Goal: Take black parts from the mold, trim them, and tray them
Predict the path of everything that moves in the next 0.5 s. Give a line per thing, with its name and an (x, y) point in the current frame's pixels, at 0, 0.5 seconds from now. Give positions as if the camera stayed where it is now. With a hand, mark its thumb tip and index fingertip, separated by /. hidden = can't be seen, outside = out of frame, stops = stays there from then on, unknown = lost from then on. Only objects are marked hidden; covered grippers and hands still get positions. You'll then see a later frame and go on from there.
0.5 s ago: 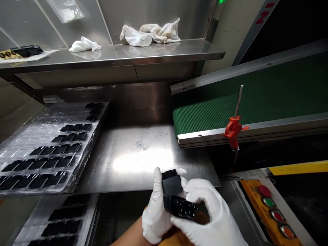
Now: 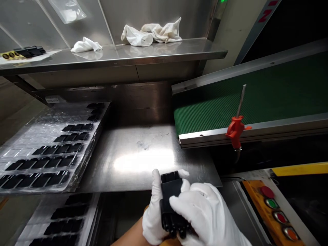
black plastic molded part: (173, 219) (199, 204)
right hand: (183, 219)/(170, 205) (189, 210)/(188, 198)

